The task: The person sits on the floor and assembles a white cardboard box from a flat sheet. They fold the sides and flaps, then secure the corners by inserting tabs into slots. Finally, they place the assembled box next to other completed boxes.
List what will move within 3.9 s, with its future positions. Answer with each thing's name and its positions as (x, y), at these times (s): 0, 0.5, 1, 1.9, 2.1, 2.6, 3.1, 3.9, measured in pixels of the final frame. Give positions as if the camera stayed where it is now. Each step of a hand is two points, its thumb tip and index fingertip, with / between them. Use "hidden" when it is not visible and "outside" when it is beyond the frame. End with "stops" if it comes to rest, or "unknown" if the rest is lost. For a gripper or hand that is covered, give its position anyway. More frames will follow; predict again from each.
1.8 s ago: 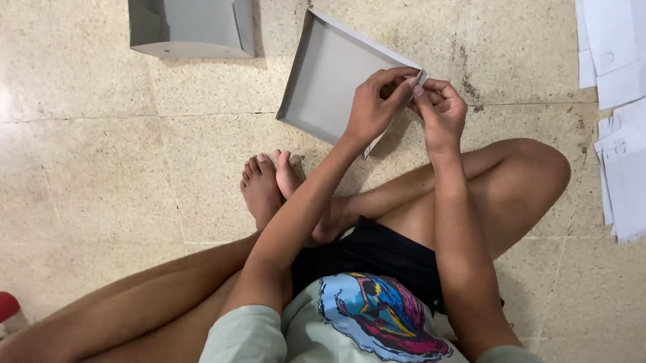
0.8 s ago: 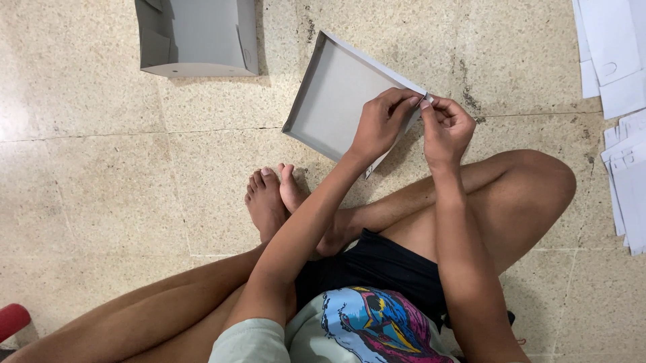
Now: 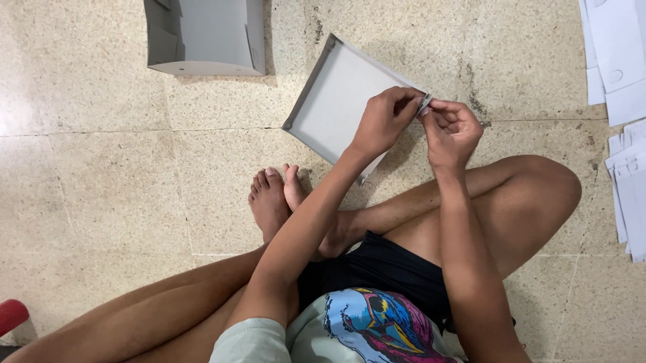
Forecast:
shallow white cardboard box lid: (350, 105) (349, 107) (355, 97) (399, 52) (399, 57) (383, 65) (374, 51) (374, 53)
left hand: (421, 100)/(425, 99) (411, 98)/(412, 106) (422, 104)/(421, 105) (398, 131)/(409, 113) (334, 126)/(345, 103) (332, 119)/(338, 115) (324, 107)/(319, 107) (334, 106)/(328, 88)
right hand: (426, 109)/(436, 102) (417, 110)/(425, 91) (425, 109)/(437, 91) (422, 125)/(422, 116) (419, 126)/(422, 123) (414, 125)/(418, 124) (408, 112)/(414, 110) (403, 110)/(410, 89)

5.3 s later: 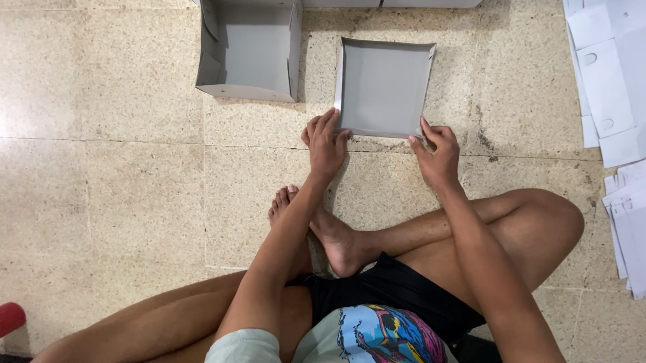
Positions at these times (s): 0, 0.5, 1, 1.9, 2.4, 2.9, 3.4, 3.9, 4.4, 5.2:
left hand: (349, 131)/(337, 111) (346, 129)/(341, 117) (359, 131)/(343, 114) (345, 125)/(325, 121) (376, 146)/(345, 109) (357, 131)/(352, 115) (359, 140)/(354, 112) (374, 151)/(379, 126) (407, 118)/(419, 86) (285, 109)/(277, 78)
right hand: (411, 140)/(421, 118) (413, 134)/(418, 116) (425, 141)/(439, 112) (423, 134)/(437, 118) (422, 140)/(462, 93) (417, 131)/(431, 104) (433, 144)/(479, 113) (616, 247)/(627, 239) (570, 283)/(590, 280) (291, 11)/(353, 48)

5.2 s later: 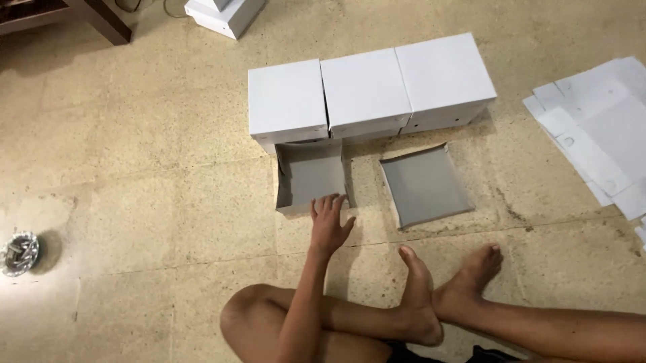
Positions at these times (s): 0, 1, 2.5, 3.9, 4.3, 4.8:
shallow white cardboard box lid: (426, 186) (426, 186) (366, 157) (387, 198) (376, 193) (359, 199)
deep white cardboard box base: (312, 177) (354, 217) (374, 206) (395, 238) (352, 235) (379, 193)
left hand: (353, 219)/(344, 198) (334, 230)/(315, 213) (365, 239)/(335, 216) (369, 243)/(364, 213) (396, 237)/(409, 212) (376, 248)/(358, 222)
right hand: (424, 176)/(444, 182) (571, 167)/(572, 163) (394, 154)/(387, 136) (405, 251)/(407, 227) (415, 238)/(417, 226) (405, 237)/(406, 207)

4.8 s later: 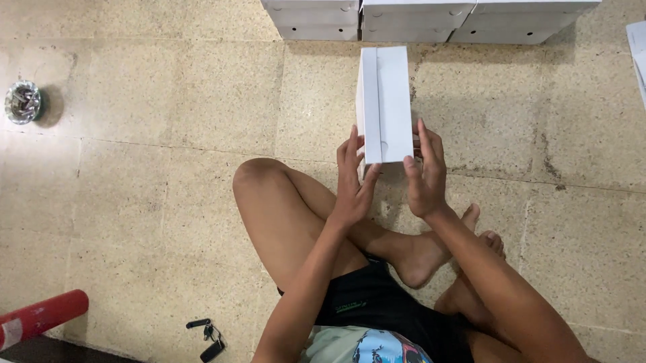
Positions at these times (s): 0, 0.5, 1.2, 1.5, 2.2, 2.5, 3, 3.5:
shallow white cardboard box lid: (368, 105) (361, 91) (381, 142) (377, 180) (426, 66) outside outside outside
deep white cardboard box base: (395, 105) (401, 89) (422, 140) (403, 179) (492, 67) (526, 31) (392, 1) outside
left hand: (372, 162)/(359, 129) (322, 155)/(348, 117) (353, 156)/(368, 121) (380, 149)/(385, 167) (348, 155)/(365, 66) (426, 134)/(420, 59) (437, 165)/(453, 145) (436, 149)/(452, 126)
right hand: (408, 156)/(420, 122) (484, 152)/(434, 106) (454, 141)/(439, 119) (421, 138)/(414, 156) (614, 153)/(561, 30) (460, 102)/(518, 59) unknown

